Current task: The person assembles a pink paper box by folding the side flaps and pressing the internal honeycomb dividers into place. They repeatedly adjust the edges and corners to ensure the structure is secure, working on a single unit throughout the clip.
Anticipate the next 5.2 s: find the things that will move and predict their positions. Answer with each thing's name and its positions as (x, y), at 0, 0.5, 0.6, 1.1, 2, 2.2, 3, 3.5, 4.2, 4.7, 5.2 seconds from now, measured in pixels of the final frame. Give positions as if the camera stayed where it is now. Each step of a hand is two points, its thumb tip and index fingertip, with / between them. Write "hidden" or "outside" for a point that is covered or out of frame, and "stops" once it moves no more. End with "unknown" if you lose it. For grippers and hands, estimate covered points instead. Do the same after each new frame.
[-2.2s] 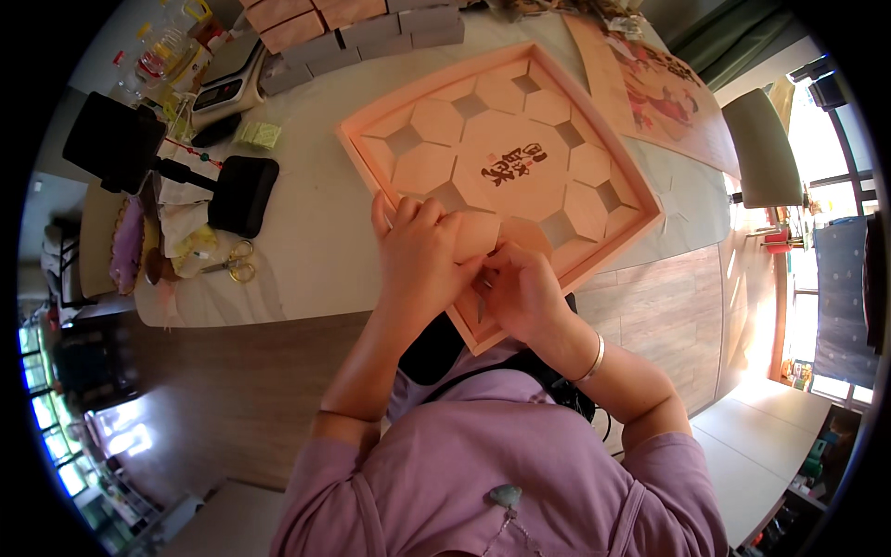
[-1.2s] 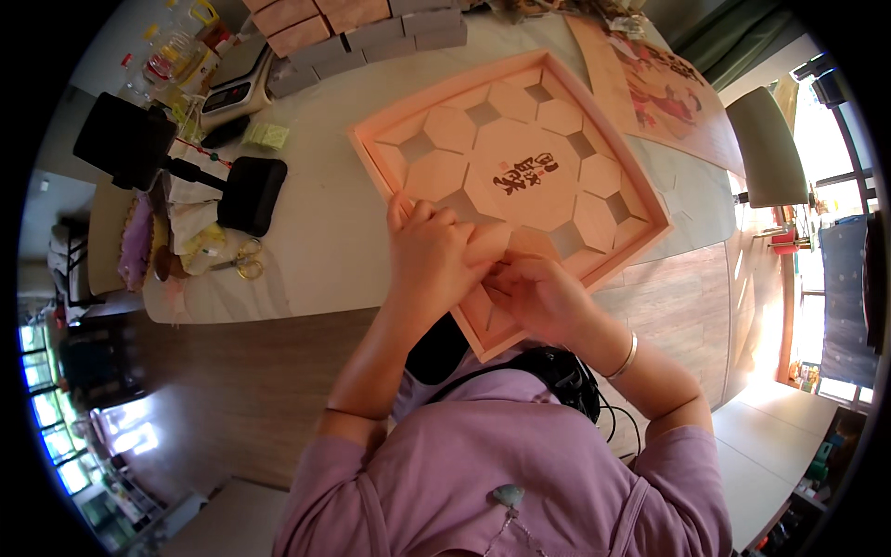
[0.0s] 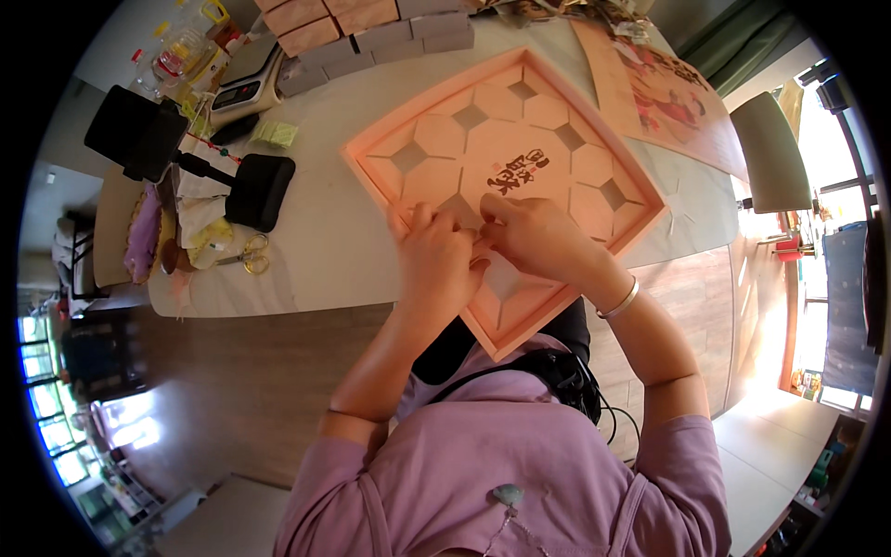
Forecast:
pink paper box with honeycomb dividers: (512, 181) (513, 180) (512, 180) (515, 180) (506, 182) (508, 180) (507, 183) (508, 183) (508, 181) (508, 182) (491, 187)
left hand: (479, 257)/(472, 248) (478, 259)/(474, 236) (492, 262)/(496, 230) (510, 246)/(538, 227) (499, 281)/(537, 228) (503, 276)/(535, 232) (504, 264)/(527, 241) (517, 263)/(526, 246) (510, 250)/(522, 242) (506, 343)/(504, 329) (472, 264)/(464, 232)
right hand: (496, 243)/(497, 237) (530, 245)/(553, 233) (539, 261)/(567, 250) (524, 273)/(556, 256) (554, 250)/(543, 247) (545, 246)/(530, 242) (541, 256)/(525, 249) (534, 277)/(546, 261) (526, 269)/(535, 265) (594, 295)/(595, 270) (511, 315)/(526, 300)

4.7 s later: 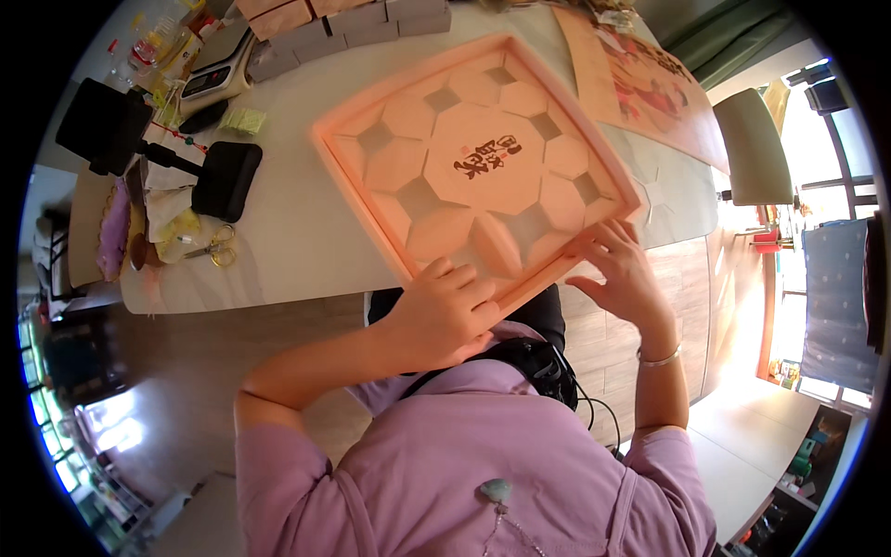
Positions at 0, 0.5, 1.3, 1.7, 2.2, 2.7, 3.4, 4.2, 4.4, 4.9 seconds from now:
pink paper box with honeycomb dividers: (482, 167) (463, 172) (463, 174) (463, 170) (466, 171) (463, 174) (463, 175) (461, 174) (458, 172) (455, 169)
left hand: (480, 333)/(477, 319) (442, 253)/(435, 219) (487, 239)/(525, 228) (478, 238)/(496, 215) (492, 231)/(511, 224) (493, 243)/(519, 240) (490, 248)/(497, 243) (490, 261)/(489, 253) (484, 256)/(484, 248) (479, 252)/(481, 252)
right hand: (570, 284)/(571, 258) (484, 304)/(500, 289) (525, 260)/(536, 261) (532, 247)/(526, 242) (519, 249)/(512, 235) (521, 254)/(515, 245) (530, 275)/(526, 275) (539, 304)/(541, 285) (526, 298)/(535, 294) (556, 251)/(588, 234)

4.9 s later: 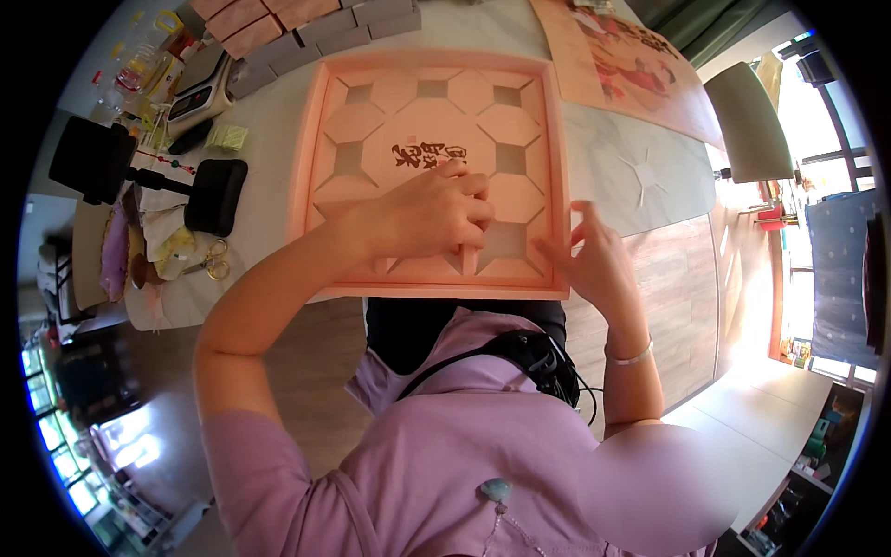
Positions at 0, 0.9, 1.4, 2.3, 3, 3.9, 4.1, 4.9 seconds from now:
left hand: (461, 247)/(463, 248) (497, 222)/(504, 177) (492, 214)/(498, 174) (506, 220)/(498, 179) (487, 220)/(493, 192) (491, 204)/(491, 195) (496, 263)/(505, 236) (339, 271)/(356, 263)
right hand: (541, 240)/(574, 220) (522, 221)/(519, 176) (524, 224)/(522, 170) (515, 232)/(522, 220) (514, 294)/(494, 282) (514, 203)/(518, 199) (527, 197)/(524, 185) (529, 275)/(537, 263)

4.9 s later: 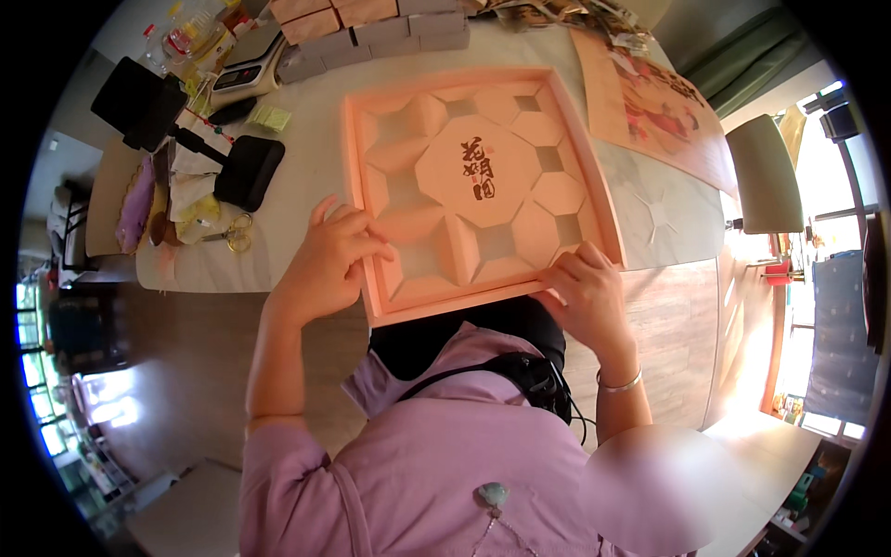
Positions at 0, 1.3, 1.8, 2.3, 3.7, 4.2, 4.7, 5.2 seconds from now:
pink paper box with honeycomb dividers: (477, 181) (468, 179) (460, 177) stops
left hand: (361, 264)/(379, 259) (473, 231)/(489, 176) (493, 237)/(519, 227) (487, 227)/(502, 224) (477, 257)/(510, 249) (486, 253)/(497, 244) (479, 256)/(479, 250) (471, 254)/(477, 248)
right hand: (540, 295)/(550, 284) (543, 237)/(554, 238) (527, 251)/(517, 243) (508, 246)/(502, 238) (528, 265)/(516, 267) (505, 279)/(502, 283) (515, 313)/(515, 279) (526, 315)/(525, 303)

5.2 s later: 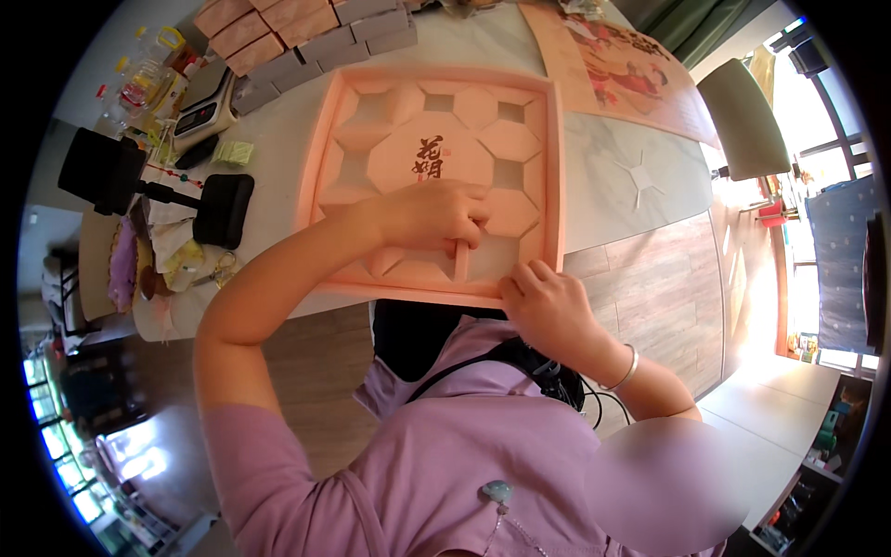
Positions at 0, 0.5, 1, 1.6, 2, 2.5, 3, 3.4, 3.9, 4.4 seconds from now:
pink paper box with honeycomb dividers: (432, 174) (426, 171) (415, 193) (418, 193) (419, 193) (424, 189) (425, 190) (425, 189) (421, 192) (438, 192)
left hand: (455, 250)/(459, 244) (447, 328)/(455, 302) (436, 278)/(451, 250) (438, 286)/(438, 258) (452, 264)/(463, 250) (457, 255)/(473, 247) (459, 255)/(458, 250) (455, 274)/(453, 256) (441, 281)/(443, 264) (464, 257)/(463, 240)
right hand: (519, 302)/(517, 291) (560, 255)/(546, 244) (501, 242)/(498, 229) (466, 256)/(459, 260) (469, 255)/(463, 260) (490, 248)/(492, 234) (472, 285)/(481, 271) (471, 274)/(475, 267) (538, 278)/(538, 253) (511, 279)/(519, 267)

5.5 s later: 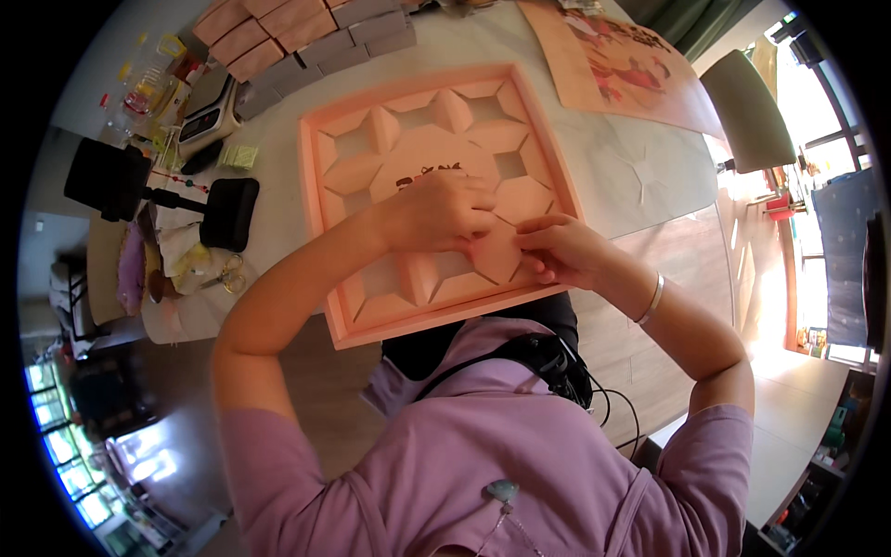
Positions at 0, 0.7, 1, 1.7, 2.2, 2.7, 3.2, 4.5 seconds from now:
left hand: (464, 252)/(472, 230) (488, 251)/(514, 236) (487, 254)/(513, 238) (492, 247)/(495, 236) (481, 259)/(498, 240) (480, 278)/(486, 249) (441, 334)/(464, 321) (490, 252)/(496, 226)
right hand: (514, 238)/(509, 236) (514, 252)/(506, 256) (531, 257)/(528, 257) (488, 267)/(508, 262) (538, 257)/(541, 235) (575, 265)/(567, 240) (534, 323)/(541, 293) (512, 259)/(517, 229)

